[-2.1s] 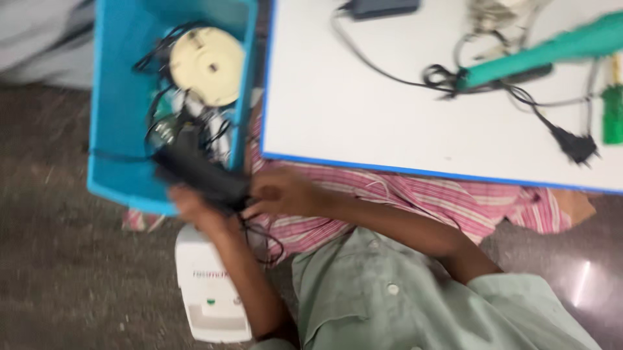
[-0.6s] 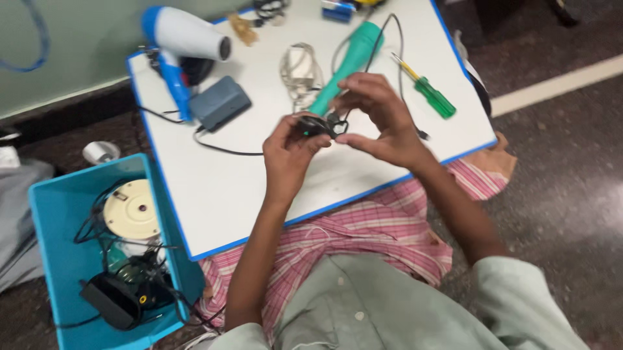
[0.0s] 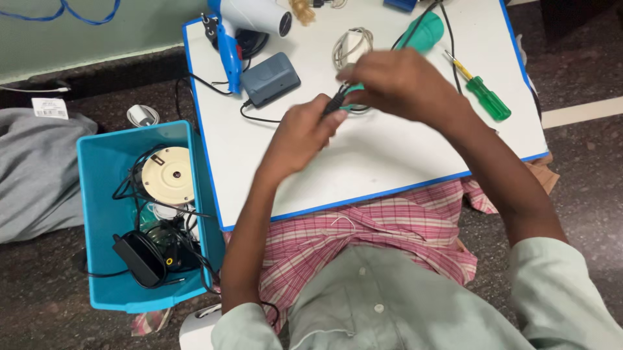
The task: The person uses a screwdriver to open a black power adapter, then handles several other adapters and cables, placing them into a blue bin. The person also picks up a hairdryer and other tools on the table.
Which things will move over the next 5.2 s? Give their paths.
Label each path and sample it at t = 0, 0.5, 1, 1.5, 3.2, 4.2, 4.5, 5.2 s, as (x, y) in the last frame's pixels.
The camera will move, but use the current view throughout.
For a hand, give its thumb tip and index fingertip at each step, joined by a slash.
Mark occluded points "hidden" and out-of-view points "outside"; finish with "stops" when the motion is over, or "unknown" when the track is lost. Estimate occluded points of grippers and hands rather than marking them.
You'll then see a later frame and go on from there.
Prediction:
blue-grey power adapter with black cord: (270, 80) (248, 82) (327, 102) (307, 117) (307, 62) (305, 65) (304, 62) (304, 69)
black charger with thin cable: (451, 41) (451, 41) (451, 41) (451, 41) (430, 62) (404, 78) (404, 78) (395, 81)
left hand: (349, 115)/(337, 119) (314, 24)/outside (296, 63)/(305, 47) outside (266, 145)/(278, 147) (340, 169)/(334, 153) (302, 130)/(299, 128) (365, 155)/(350, 142)
right hand: (353, 101)/(345, 79) (323, 95)/(314, 76) (332, 49)/(340, 37) (294, 89)/(288, 90) outside (345, 123)/(353, 128) (372, 132)/(377, 105) (384, 100)/(389, 82)

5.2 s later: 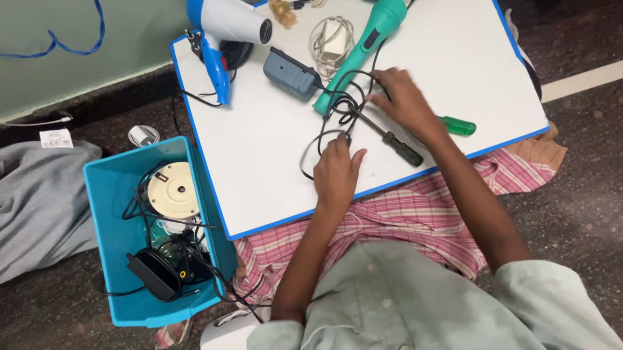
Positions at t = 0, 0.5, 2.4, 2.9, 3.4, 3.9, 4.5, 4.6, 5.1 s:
blue-grey power adapter with black cord: (291, 74) (295, 84) (208, 132) (265, 146) (294, 189) (249, 258) hidden hidden (317, 314)
black charger with thin cable: (375, 78) (334, 98) hidden (364, 131) stops
left hand: (359, 153)/(343, 142) (345, 152)/(345, 140) (261, 67)/(265, 70) (307, 136)/(309, 133) (327, 191)/(338, 162) (264, 120)/(261, 88) (302, 278)/(310, 251) (274, 339)/(288, 298) (344, 173)/(348, 168)
right hand: (372, 96)/(375, 76) (336, 93)/(321, 91) unknown

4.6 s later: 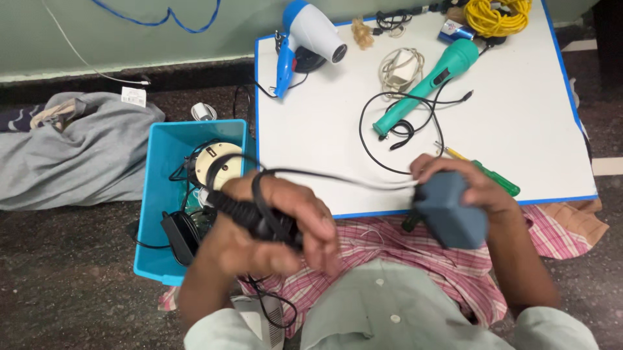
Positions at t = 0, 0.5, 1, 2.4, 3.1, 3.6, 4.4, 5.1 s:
blue-grey power adapter with black cord: (451, 209) (408, 234) (188, 192) (205, 212) stops
green and yellow screwdriver: (490, 175) (490, 175) (490, 175) (481, 201) (188, 198) (189, 223) stops
dark-handled screwdriver: (411, 222) (411, 222) (411, 222) (404, 206) (215, 163) stops
teal green microphone: (428, 85) (428, 85) (428, 85) (428, 85) (428, 85) (422, 90) (149, 198) (111, 220)
white charger with coiled cable: (401, 71) (401, 71) (401, 71) (401, 71) (401, 71) (401, 71) (395, 71) (209, 169)
black charger with thin cable: (409, 126) (409, 126) (409, 126) (409, 126) (409, 126) (409, 126) (409, 126) (385, 137)
left hand: (313, 263)/(330, 237) (384, 172)/(387, 171) (141, 206)/(156, 195) (396, 226)/(392, 209) (221, 206)/(195, 192) (391, 168)/(391, 138) (183, 213)/(153, 206) (214, 213)/(198, 210)
right hand: (467, 199)/(418, 177) (405, 243)/(388, 204) (195, 195)/(204, 164) (467, 195)/(481, 176) (347, 171)/(362, 138) (420, 74)/(488, 46) (383, 76)/(398, 45) (386, 133)/(420, 107)

